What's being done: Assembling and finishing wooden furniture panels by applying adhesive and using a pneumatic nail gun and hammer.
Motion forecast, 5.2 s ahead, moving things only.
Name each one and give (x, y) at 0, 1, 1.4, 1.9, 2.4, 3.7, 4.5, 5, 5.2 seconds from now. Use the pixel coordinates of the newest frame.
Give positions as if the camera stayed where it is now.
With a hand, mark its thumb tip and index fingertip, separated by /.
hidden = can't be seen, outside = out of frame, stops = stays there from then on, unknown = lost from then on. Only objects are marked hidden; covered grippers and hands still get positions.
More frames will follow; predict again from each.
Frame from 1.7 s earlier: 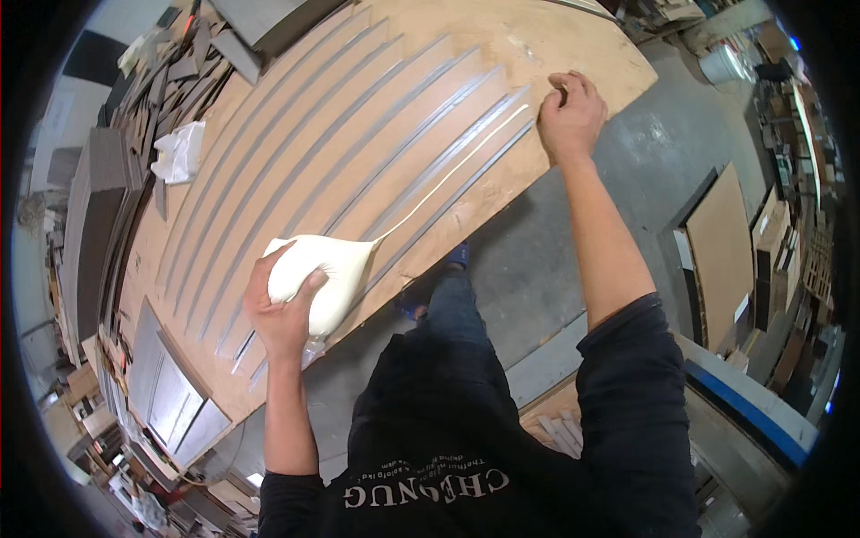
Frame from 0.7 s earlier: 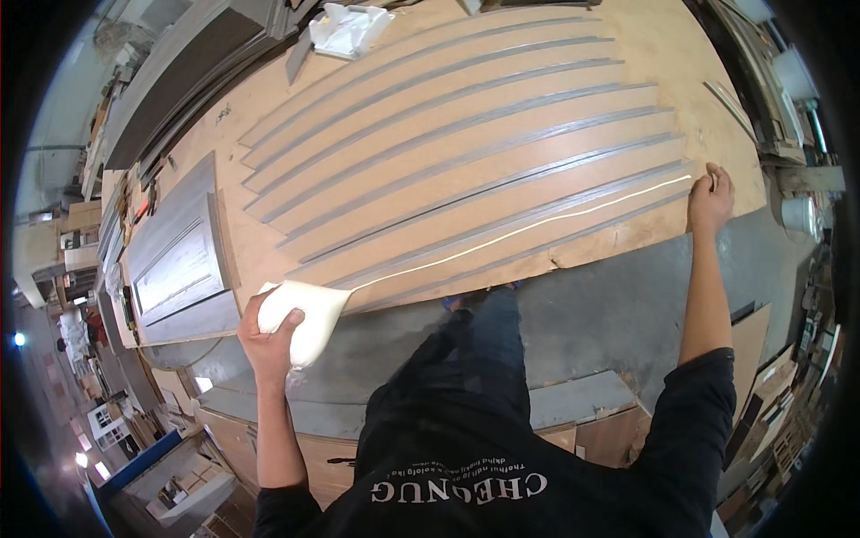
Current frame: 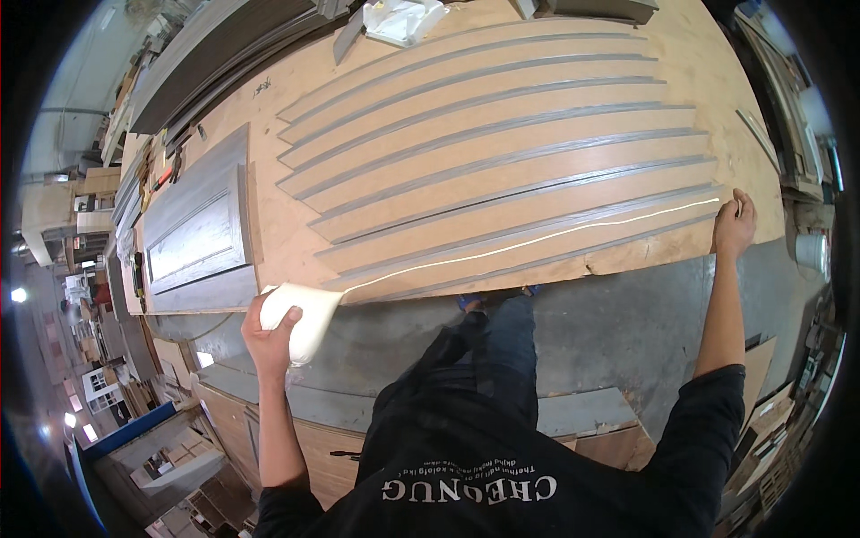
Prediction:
white glue bag: (304, 316) (295, 274) (318, 261) (398, 225) (524, 187) (704, 149) (689, 116) (679, 117) (668, 116)
left hand: (296, 308)/(282, 295) (299, 266)/(278, 241) (319, 256)/(304, 225) (397, 228)/(394, 180) (519, 193)/(531, 140) (702, 152)/(712, 123) (690, 108)/(695, 87) (677, 105)/(684, 84) (667, 106)/(672, 84)
right hand: (735, 201)/(739, 191) (734, 201)/(738, 191) (733, 200)/(737, 191) (730, 200)/(732, 191) (724, 200)/(728, 192) (712, 206)/(718, 193) stops

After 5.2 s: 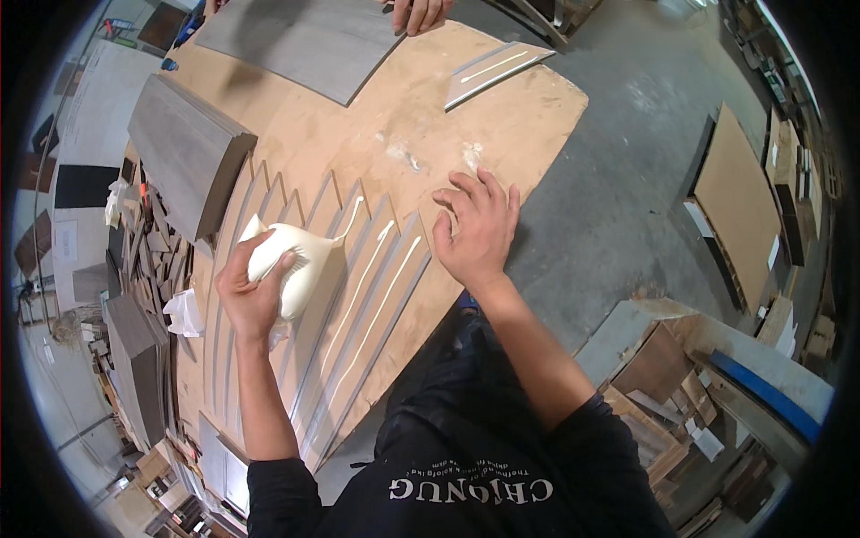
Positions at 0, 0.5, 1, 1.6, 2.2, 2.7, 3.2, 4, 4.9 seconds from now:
white glue bag: (296, 262) (274, 316) (258, 381) (256, 446) (266, 463) (238, 365) (283, 231) (250, 330) (246, 439)
left hand: (288, 255)/(271, 233) (268, 309)/(251, 290) (256, 376)/(238, 361) (255, 442)/(240, 434) (261, 458)/(251, 453) (205, 360)/(202, 337) (264, 209)/(259, 196) (237, 318)/(230, 309) (234, 432)/(230, 428)
right hand: (449, 216)/(443, 199) (453, 208)/(448, 193) (468, 194)/(463, 181) (484, 174)/(479, 161) (493, 165)/(485, 150) (470, 197)/(463, 187) (457, 213)/(451, 203) (464, 211)/(456, 198) (482, 193)/(467, 179)

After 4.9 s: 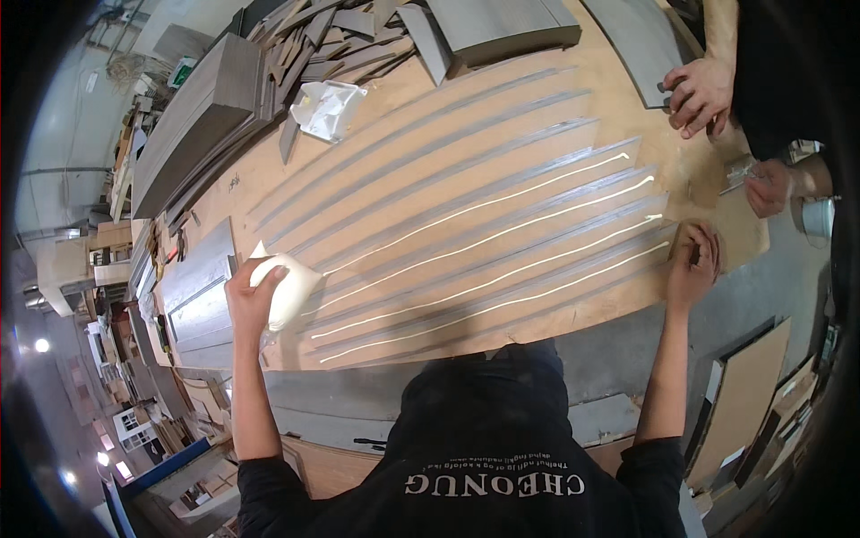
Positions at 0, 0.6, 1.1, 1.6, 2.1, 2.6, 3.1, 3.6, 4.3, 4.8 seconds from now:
white glue bag: (288, 286) (270, 305) (404, 180) (566, 115) (481, 141) (358, 208) (282, 262) (255, 290) (440, 131) (506, 97)
left hand: (281, 269)/(275, 261) (263, 286)/(257, 283) (380, 143)/(375, 125) (561, 80)/(554, 70) (486, 112)/(479, 104) (359, 182)/(356, 174) (275, 240)/(270, 238) (245, 268)/(244, 269) (427, 96)/(420, 91) (515, 66)/(506, 66)

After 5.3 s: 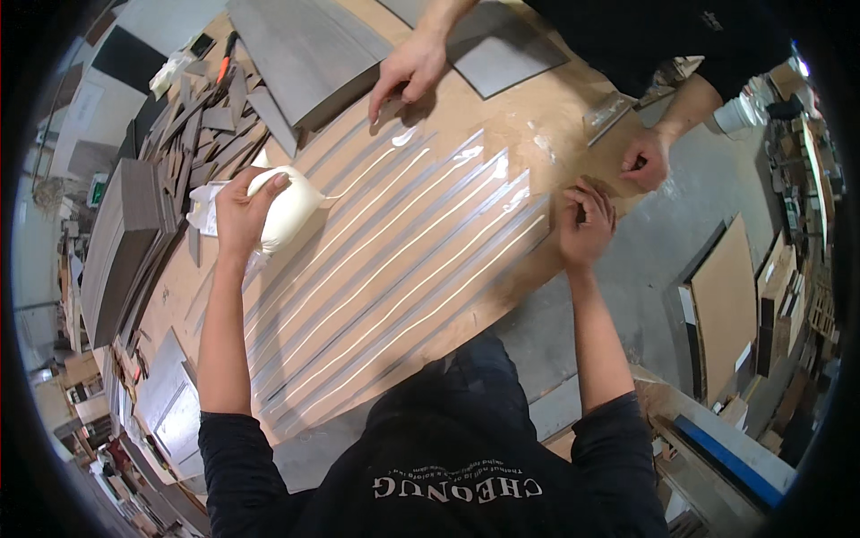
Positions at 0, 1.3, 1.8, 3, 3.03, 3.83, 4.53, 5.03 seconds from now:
white glue bag: (286, 206) (201, 360) (191, 335) (234, 243) (230, 250) (190, 342) (265, 171) (304, 127)
left hand: (283, 177)/(279, 177) (187, 342)/(188, 343) (175, 318)/(175, 313) (226, 218)/(225, 216) (221, 228)/(220, 226) (175, 326)/(177, 326) (243, 146)/(244, 145) (302, 100)/(298, 100)
right hand: (576, 205)/(571, 194) (588, 196)/(582, 186) (591, 201)/(586, 188) (585, 202)/(580, 191) (586, 202)/(581, 191) (591, 195)/(587, 183) (584, 204)/(581, 190) (579, 205)/(577, 192)

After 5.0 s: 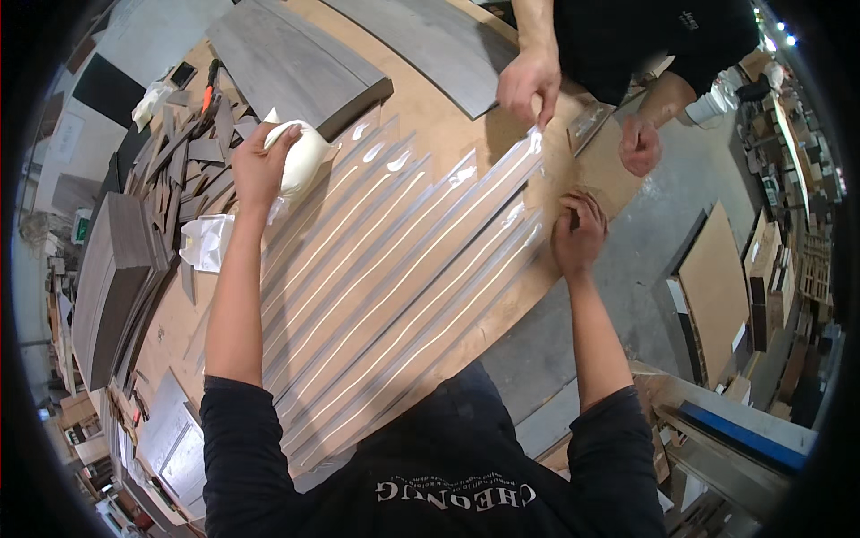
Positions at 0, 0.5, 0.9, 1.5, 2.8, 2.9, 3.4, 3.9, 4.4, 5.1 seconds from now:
white glue bag: (298, 156) (228, 237) (196, 302) (179, 362) (258, 489) (248, 480) (242, 422) (239, 432) (242, 438) (261, 439)
left hand: (296, 128)/(290, 128) (219, 212)/(218, 210) (184, 280)/(181, 281) (164, 344)/(164, 345) (244, 501)/(231, 470) (233, 488)/(223, 461) (219, 420)/(225, 396) (216, 431)/(226, 407) (219, 440)/(228, 415) (251, 429)/(246, 431)
right hand: (570, 214)/(567, 202) (573, 210)/(570, 200) (576, 207)/(573, 194) (580, 201)/(576, 190) (547, 299)/(547, 280) (512, 348)/(505, 343) (236, 271)/(219, 256) (250, 237)/(243, 233) (195, 200)/(186, 158) (190, 184)/(180, 166)

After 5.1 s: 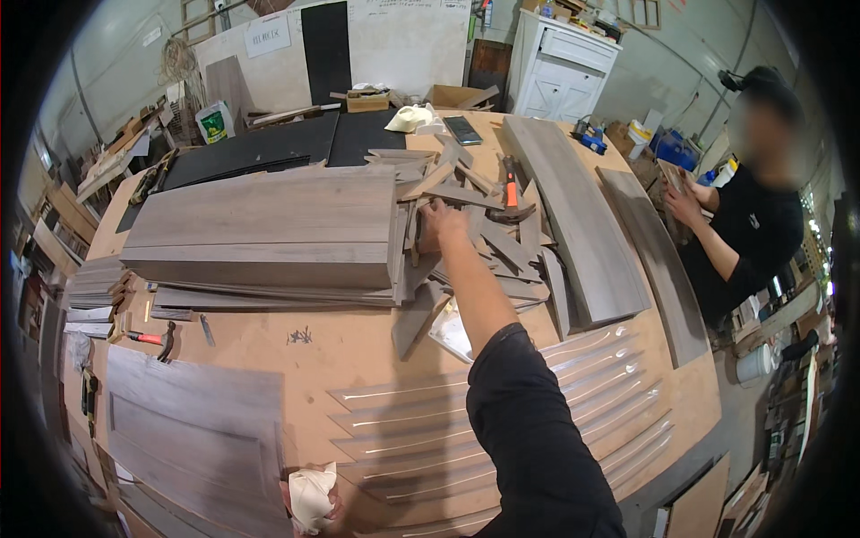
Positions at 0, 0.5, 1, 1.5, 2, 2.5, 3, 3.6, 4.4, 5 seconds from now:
white glue bag: (312, 495) (313, 498) (301, 467) (263, 483) (223, 497) (208, 497) (215, 463) stops
short mitered wood strip: hidden hidden hidden (467, 363) (306, 425) (302, 358) (331, 339) (342, 327) (361, 327) (361, 327)
short mitered wood strip: hidden hidden hidden (465, 355) (312, 418) (300, 362) (322, 365) stops
short mitered wood strip: hidden hidden hidden (464, 353) (315, 416) (305, 359) (324, 362) (324, 362) (296, 336) (335, 350)
left hand: (308, 481)/(296, 476) (268, 508)/(256, 507) (264, 458)/(258, 461) (331, 444)/(319, 451) (186, 474)/(224, 470) (176, 482)/(207, 474) (184, 444)/(222, 436) stops
right hand: (428, 235)/(425, 208) (430, 238)/(421, 208) (436, 260)/(428, 236) (463, 408)/(472, 371) (325, 468)/(302, 436) (312, 407)/(307, 361) (318, 360)/(336, 317) (352, 334)/(340, 303) (285, 350)/(277, 327) (345, 368)/(345, 342)

